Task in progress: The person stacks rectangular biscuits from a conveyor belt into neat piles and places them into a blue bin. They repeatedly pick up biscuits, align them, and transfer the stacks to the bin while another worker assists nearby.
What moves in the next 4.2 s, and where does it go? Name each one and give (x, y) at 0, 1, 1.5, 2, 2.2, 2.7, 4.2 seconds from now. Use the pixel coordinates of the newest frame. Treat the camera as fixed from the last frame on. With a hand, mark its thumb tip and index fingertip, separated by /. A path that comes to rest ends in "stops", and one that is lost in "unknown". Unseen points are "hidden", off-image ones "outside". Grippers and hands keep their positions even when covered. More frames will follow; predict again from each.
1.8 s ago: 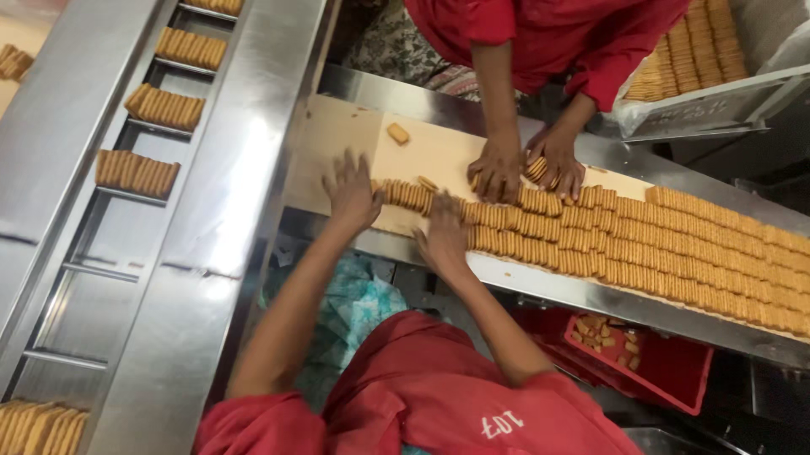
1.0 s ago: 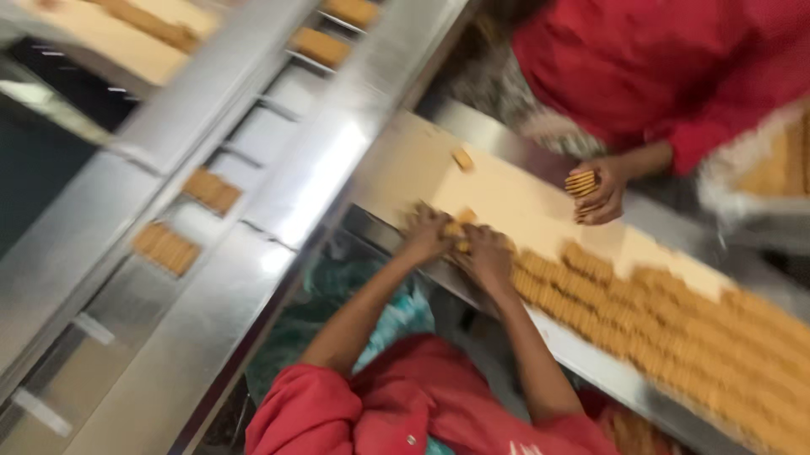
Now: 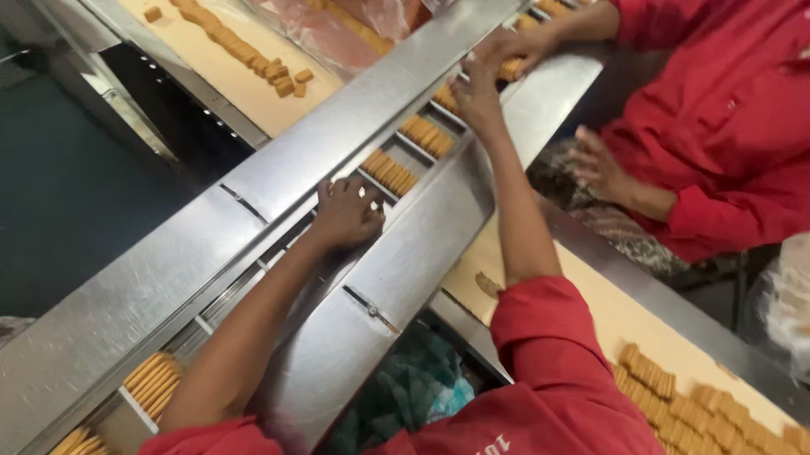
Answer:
stack of rectangular biscuits: hidden (586, 362) (544, 335) (517, 261) (378, 169) (385, 136) hidden
left hand: (381, 219)/(376, 193) (554, 364)/(572, 338) (544, 353)/(544, 322) (517, 286)/(514, 242) (319, 251)/(315, 210) (370, 185)/(373, 161) (518, 326)/(529, 294)
right hand: (442, 75)/(458, 54) (600, 391)/(622, 363) (548, 369)/(567, 334) (517, 289)/(536, 254) (370, 200)/(378, 155) (478, 166)/(480, 145) (540, 350)/(570, 329)

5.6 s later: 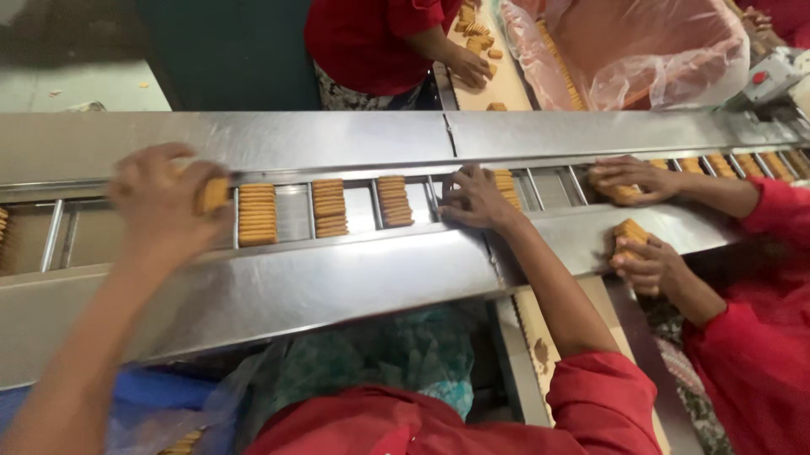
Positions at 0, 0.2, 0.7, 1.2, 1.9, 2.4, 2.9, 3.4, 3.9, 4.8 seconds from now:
stack of rectangular biscuits: (213, 195) (195, 231) (159, 260) hidden hidden hidden hidden hidden hidden hidden
stack of rectangular biscuits: hidden hidden hidden outside outside outside (501, 352) hidden hidden hidden
left hand: (223, 217)/(220, 183) (210, 253)/(208, 218) (353, 220)/(345, 215) outside (542, 413)/(554, 415) outside/(571, 444) (488, 354)/(494, 317) (299, 269)/(294, 257) (488, 303)/(501, 290) (528, 362)/(530, 356)
right hand: (444, 216)/(448, 204) (462, 192)/(461, 202) (623, 317)/(610, 302) outside outside outside (494, 374)/(515, 341) (329, 258)/(325, 242) (499, 386)/(524, 367) (548, 445)/(587, 436)

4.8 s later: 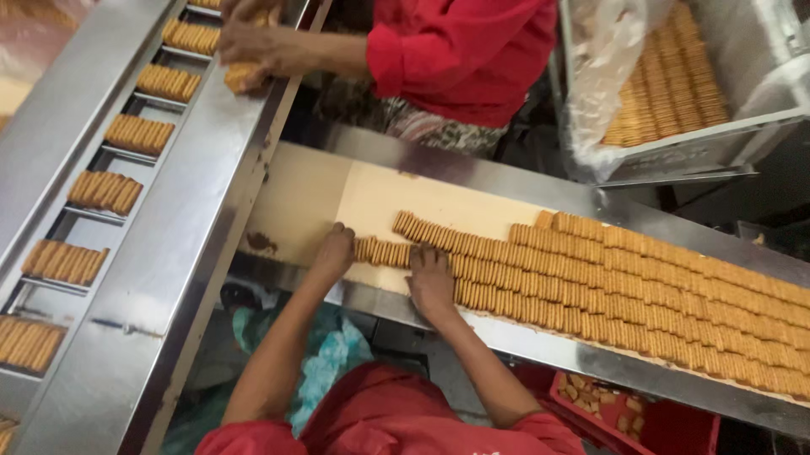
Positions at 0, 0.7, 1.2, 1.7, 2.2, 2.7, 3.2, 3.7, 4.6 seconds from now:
stack of rectangular biscuits: (383, 253) (360, 267) outside outside outside hidden hidden hidden hidden
stack of rectangular biscuits: hidden hidden hidden hidden hidden (446, 281) (459, 298) (439, 304) outside
left hand: (355, 242)/(352, 237) (370, 276)/(352, 244) outside outside outside (417, 307)/(421, 265) (427, 308)/(435, 281) (441, 317)/(432, 287) outside
right hand: (407, 277)/(416, 243) (366, 286)/(367, 247) outside outside (230, 387)/(224, 393) (456, 324)/(487, 277) (475, 322)/(486, 290) (437, 326)/(439, 288) outside

